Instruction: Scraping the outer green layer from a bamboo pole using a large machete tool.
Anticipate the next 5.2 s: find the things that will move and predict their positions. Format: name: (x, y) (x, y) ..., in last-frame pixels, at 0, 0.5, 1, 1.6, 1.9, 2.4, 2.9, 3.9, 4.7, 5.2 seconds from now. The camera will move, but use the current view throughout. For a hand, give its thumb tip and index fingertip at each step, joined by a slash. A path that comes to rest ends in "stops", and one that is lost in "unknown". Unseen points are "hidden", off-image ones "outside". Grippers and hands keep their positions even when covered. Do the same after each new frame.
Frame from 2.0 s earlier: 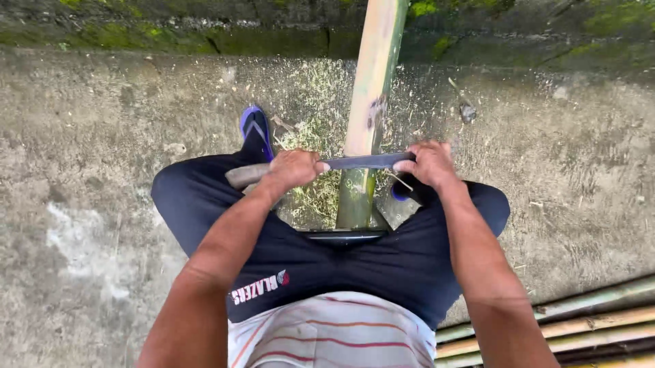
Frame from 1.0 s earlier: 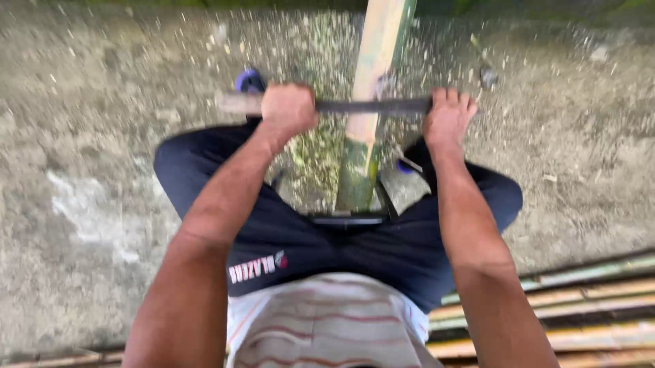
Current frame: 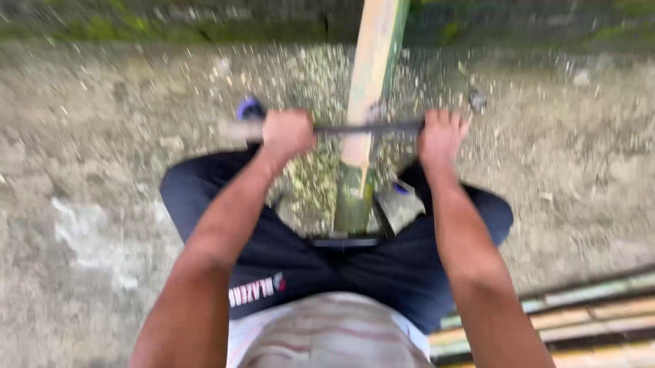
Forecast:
machete with wooden handle: (346, 129) (346, 138) (345, 130) (345, 129) (344, 133) (340, 124) (344, 106) (340, 140) (333, 139) (333, 117)
left hand: (308, 141)/(303, 136) (310, 146)/(305, 141) (314, 126)/(310, 119) (316, 134)/(311, 132) (317, 136)/(310, 130) (313, 131)/(310, 127) (312, 113)/(310, 108) (303, 136)/(299, 129) (298, 134)/(294, 127) (301, 106)/(300, 102)
right hand: (430, 133)/(426, 126) (430, 138)/(426, 129) (427, 137)/(424, 124) (423, 137)/(419, 129) (428, 129)/(424, 118) (424, 139)/(422, 126) (431, 126)/(429, 115) (423, 135)/(421, 126) (419, 148)/(415, 139) (419, 136)/(418, 125)

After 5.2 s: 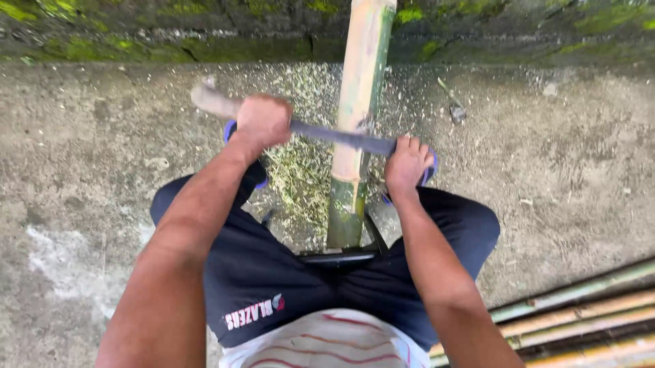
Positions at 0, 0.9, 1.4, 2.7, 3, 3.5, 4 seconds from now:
machete with wooden handle: (315, 132) (316, 139) (319, 122) (339, 79) (335, 88) (332, 111) (331, 135)
left hand: (283, 121)/(281, 118) (287, 141)/(282, 139) (287, 123)/(283, 121) (321, 86)/(300, 93) (318, 98)/(298, 102) (312, 113)/(297, 118) (314, 143)/(301, 140)
right hand: (400, 148)/(399, 138) (403, 153)/(400, 142) (405, 143)/(404, 132) (399, 86)/(411, 78) (391, 100)/(407, 92) (387, 114)/(400, 104) (383, 142)/(398, 132)

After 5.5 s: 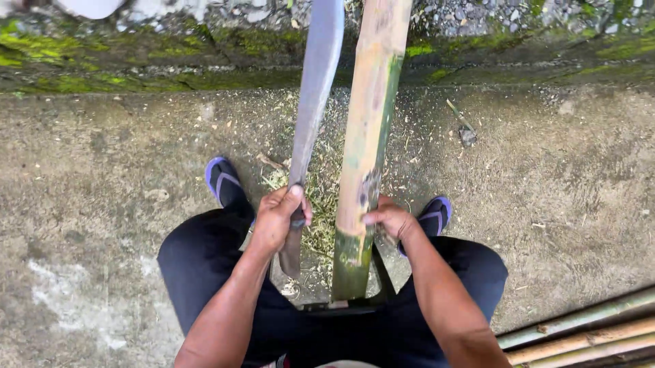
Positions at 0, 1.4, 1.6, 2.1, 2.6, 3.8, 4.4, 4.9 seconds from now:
machete with wooden handle: (310, 118) (313, 143) (310, 132) (316, 99) (318, 126) (331, 160) (355, 193) (352, 125)
partly scraped thick bamboo pole: (365, 153) (365, 143) (366, 141) (364, 139) (370, 149) (368, 157) (367, 145) (367, 145)
left hand: (298, 186)/(304, 207) (304, 198)/(308, 211) (300, 189)/(303, 204) (314, 165)/(318, 179) (312, 173)/(316, 186) (327, 174)/(317, 180) (330, 210)/(314, 211) (332, 132)/(313, 132)
right hand: (364, 221)/(351, 196) (349, 206)/(352, 191) (352, 206)/(356, 182) (348, 211)/(363, 189) (350, 212)/(363, 187) (364, 220)/(377, 198) (393, 211)/(401, 192) (416, 123)/(429, 112)

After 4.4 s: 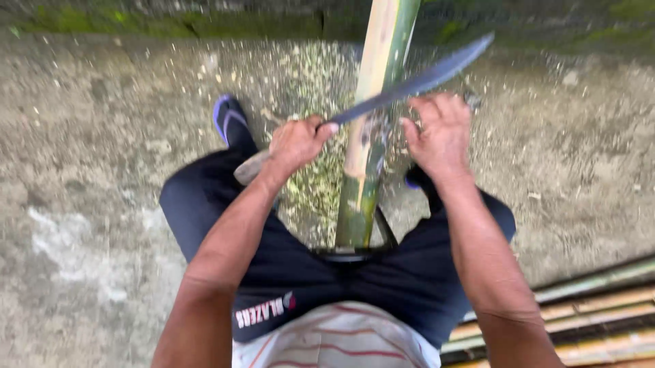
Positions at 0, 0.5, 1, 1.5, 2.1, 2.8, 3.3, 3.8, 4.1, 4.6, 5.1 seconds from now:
machete with wooden handle: (363, 107) (365, 25) outside outside (359, 53) outside outside (363, 32) (369, 1) (361, 41) outside
left hand: (337, 122)/(320, 128) (343, 30)/(322, 36) outside outside (351, 54)/(323, 62) outside/(327, 4) outside/(329, 8) (347, 37)/(318, 50) (357, 2)/(323, 17) (347, 42)/(320, 48) outside
right hand: (402, 123)/(412, 100) (434, 23)/(450, 12) outside outside (423, 66)/(438, 64) outside (440, 5)/(458, 0) (423, 35)/(447, 22) (434, 12)/(457, 14) (425, 46)/(447, 35) outside

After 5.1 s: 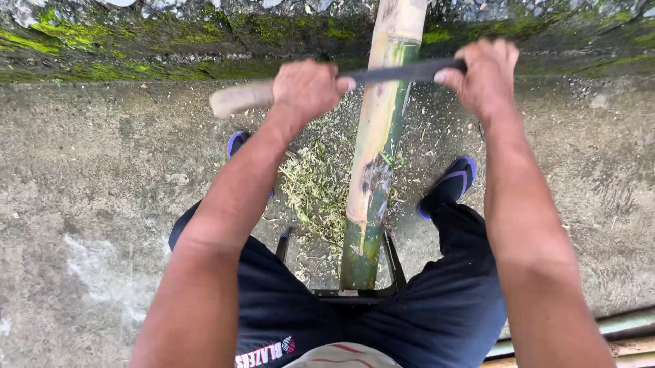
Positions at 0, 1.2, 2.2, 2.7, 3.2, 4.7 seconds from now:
machete with wooden handle: (364, 77) (358, 130) (368, 60) (352, 150) (361, 116) (347, 156)
left hand: (349, 80)/(329, 90) (350, 130)/(323, 134) (356, 72)/(331, 76) (340, 155)/(321, 157) (347, 129)/(323, 127) (321, 183)/(308, 192)
right hand: (436, 80)/(453, 67) (424, 137)/(440, 126) (436, 73)/(458, 61) (415, 159)/(432, 144) (428, 124)/(446, 113) (359, 242)/(368, 246)

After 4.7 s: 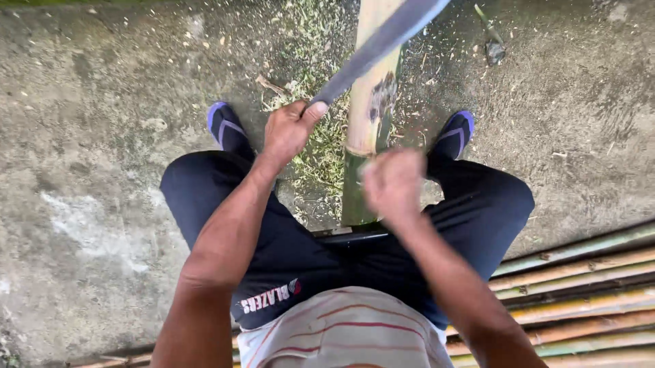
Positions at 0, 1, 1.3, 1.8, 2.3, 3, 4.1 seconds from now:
machete with wooden handle: (353, 70) (334, 53) (341, 47) (353, 57) (349, 30) (353, 62) (346, 85)
left hand: (324, 104)/(309, 116) (311, 80)/(307, 101) (311, 86)/(304, 103) (335, 66)/(310, 72) (340, 38)/(310, 49) (343, 69)/(319, 71) (339, 107)/(322, 109)
right hand: (368, 167)/(377, 172) (313, 247)/(310, 236) (309, 226)/(308, 219) (422, 25)/outside (422, 23)/(436, 1) (423, 56)/(438, 36) (406, 85)/(415, 72)

